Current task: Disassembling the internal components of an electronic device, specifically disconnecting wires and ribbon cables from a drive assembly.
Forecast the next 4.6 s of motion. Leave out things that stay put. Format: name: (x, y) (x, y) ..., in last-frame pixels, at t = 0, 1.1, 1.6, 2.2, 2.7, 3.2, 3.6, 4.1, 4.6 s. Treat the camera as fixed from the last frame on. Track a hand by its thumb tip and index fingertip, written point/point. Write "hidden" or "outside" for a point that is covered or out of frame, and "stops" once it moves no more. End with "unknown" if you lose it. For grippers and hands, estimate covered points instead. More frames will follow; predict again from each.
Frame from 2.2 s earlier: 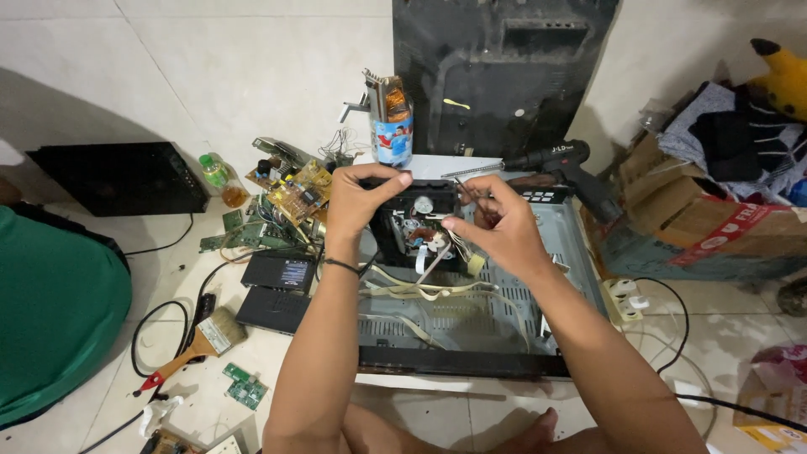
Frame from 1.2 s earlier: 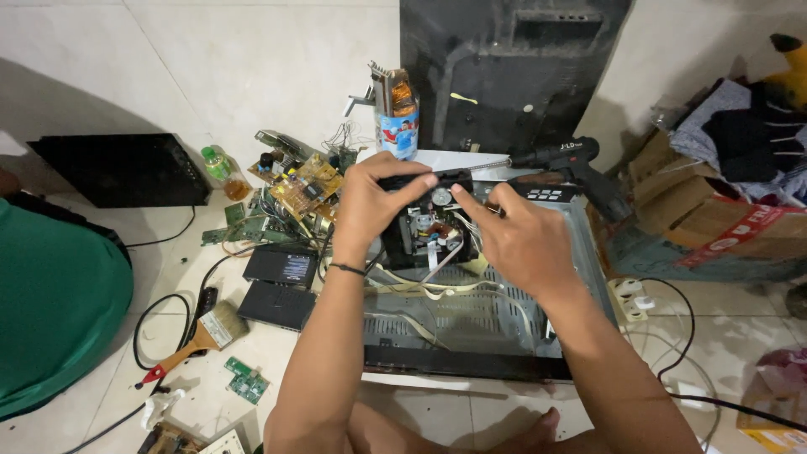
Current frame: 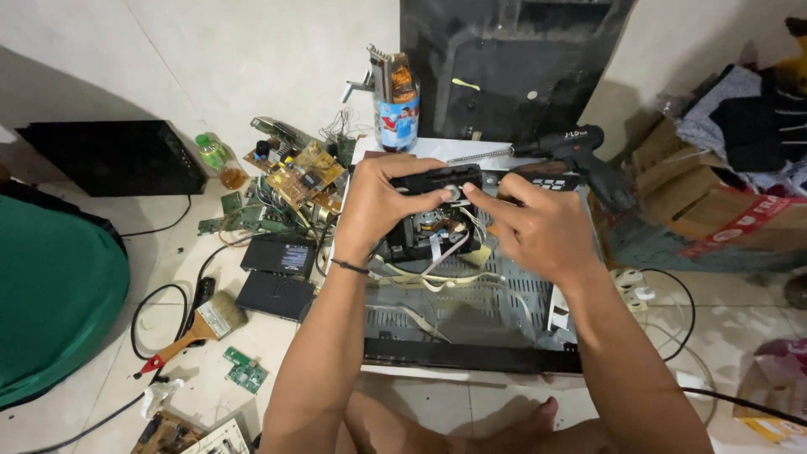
black disc drive assembly: (431, 213) (445, 209) (440, 214) (445, 210) (448, 208) (454, 210) stops
small screwdriver with dark red handle: (502, 198) hidden hidden (515, 218) (508, 210) (511, 209) hidden hidden hidden
left hand: (450, 197)/(443, 164) (435, 199)/(433, 174) (436, 200)/(432, 177) (447, 191)/(443, 165) (455, 188)/(451, 165) (464, 194)/(459, 170) (463, 195)/(456, 170) (464, 203)/(458, 177) (462, 204)/(456, 178)
right hand: (501, 196)/(465, 191) (504, 199)/(500, 203) (496, 204)/(498, 214) (499, 211)/(483, 194) (508, 210)/(480, 196) (509, 200)/(490, 195) (498, 199)/(489, 201) (512, 205)/(505, 209) (511, 207)/(508, 205)

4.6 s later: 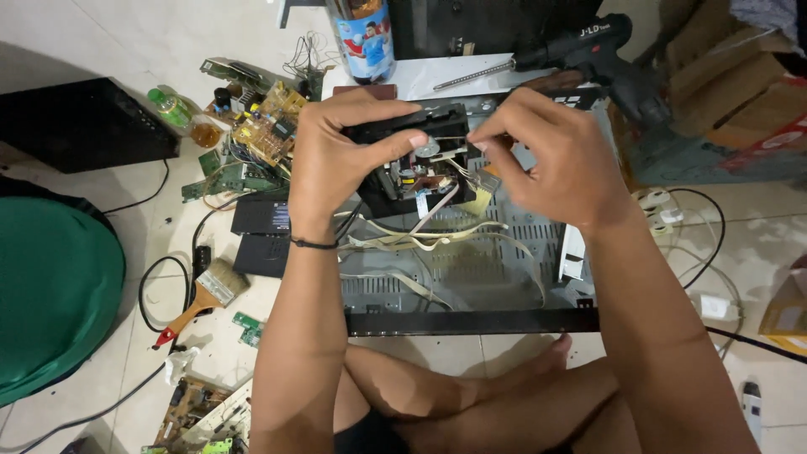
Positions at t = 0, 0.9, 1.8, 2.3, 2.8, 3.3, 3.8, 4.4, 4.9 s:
black disc drive assembly: (412, 161) (408, 162) (395, 139) (394, 141) stops
left hand: (424, 145)/(412, 109) (410, 134)/(411, 114) (363, 84)/(353, 63) (377, 86)/(367, 70) (388, 93)/(373, 70) (386, 89)/(378, 71) stops
right hand: (487, 141)/(480, 140) (486, 128)/(461, 101) (478, 111)/(457, 64) (466, 146)/(428, 108) (448, 152)/(418, 117) (449, 151)/(423, 117) (435, 147)/(421, 127) (441, 147)/(414, 120) (432, 144)/(418, 129)

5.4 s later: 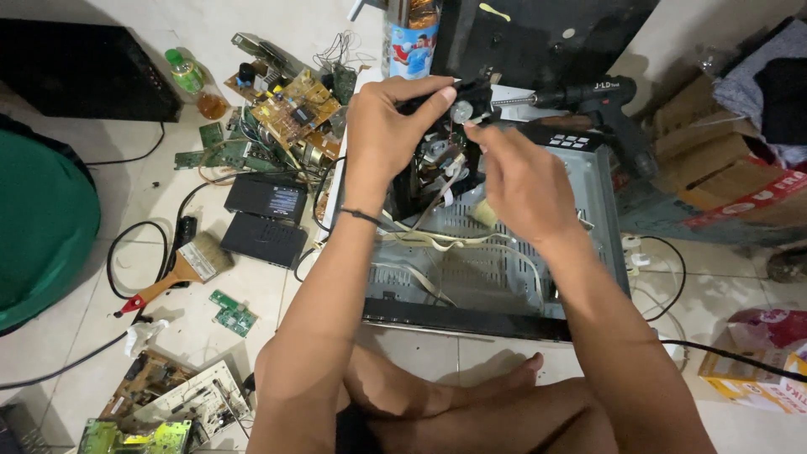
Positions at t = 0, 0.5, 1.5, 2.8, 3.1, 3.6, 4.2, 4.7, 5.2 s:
black disc drive assembly: (438, 146) (437, 147) (443, 144) (440, 145) (439, 144) (443, 164) (452, 149) stops
small screwdriver with dark red handle: hidden hidden hidden hidden hidden hidden (516, 120) (519, 120) (532, 115)
left hand: (447, 97)/(445, 80) (444, 96)/(441, 81) (455, 95)/(449, 84) (446, 91)/(443, 76) (444, 89)/(441, 74) (437, 92)/(441, 85) (466, 107)/(454, 74) (467, 100)/(445, 48) (476, 111)/(460, 81)
right hand: (495, 156)/(471, 128) (478, 154)/(465, 138) (496, 155)/(478, 133) (472, 150)/(464, 128) (471, 151)/(463, 133) (485, 139)/(475, 121) (495, 136)/(502, 109) (499, 130)/(498, 117) (488, 120)/(500, 105)

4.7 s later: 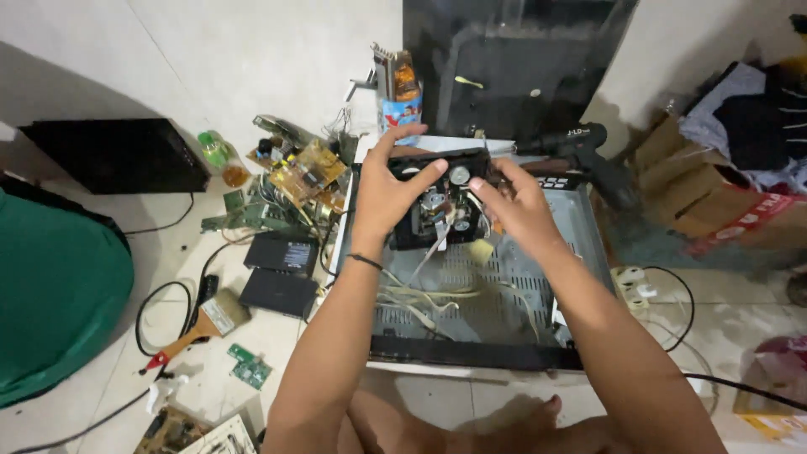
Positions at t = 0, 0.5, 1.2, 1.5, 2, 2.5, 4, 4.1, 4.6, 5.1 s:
small screwdriver with dark red handle: (494, 174) (503, 170) (497, 195) (497, 194) hidden hidden hidden hidden hidden hidden
left hand: (445, 163)/(424, 125) (454, 171)/(439, 148) (449, 166)/(445, 151) (445, 165)/(444, 152) (448, 165)/(447, 153) (449, 166)/(446, 155) (425, 147)/(431, 157) (423, 146)/(430, 157) (426, 143)/(427, 153) (432, 151)/(439, 144)
right hand: (478, 184)/(478, 173) (467, 176)/(477, 164) (472, 183)/(475, 168) (468, 182)/(476, 194) (471, 181)/(484, 195) (472, 186)/(465, 172) (506, 186)/(501, 156) (502, 188)/(497, 159) (491, 186)/(492, 153) (484, 186)/(487, 174)

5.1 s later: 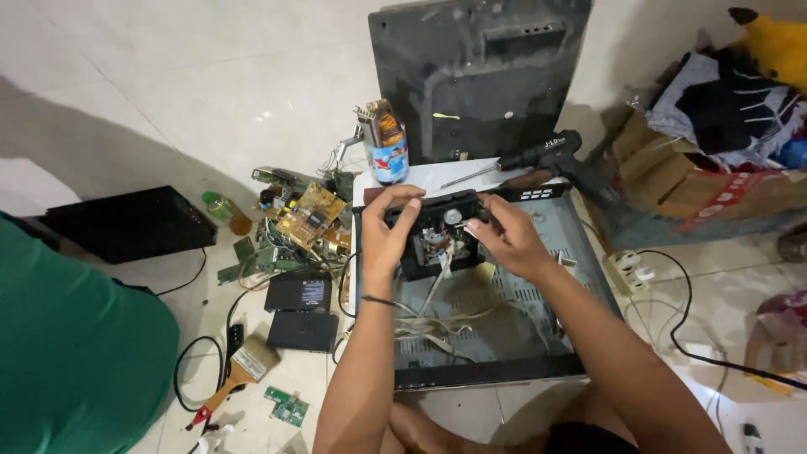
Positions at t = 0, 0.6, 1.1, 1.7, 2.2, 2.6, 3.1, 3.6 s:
left hand: (418, 203)/(423, 196) (423, 212)/(427, 199) (438, 220)/(437, 202) (421, 207)/(429, 199) (420, 204)/(429, 200) (416, 200)/(426, 195) (437, 232)/(421, 188) (430, 229)/(408, 185)
right hand: (468, 225)/(469, 213) (465, 227)/(468, 215) (461, 235)/(466, 206) (463, 243)/(467, 213) (459, 239)/(466, 203) (458, 241)/(468, 187) (471, 228)/(479, 179) (478, 230)/(480, 181)

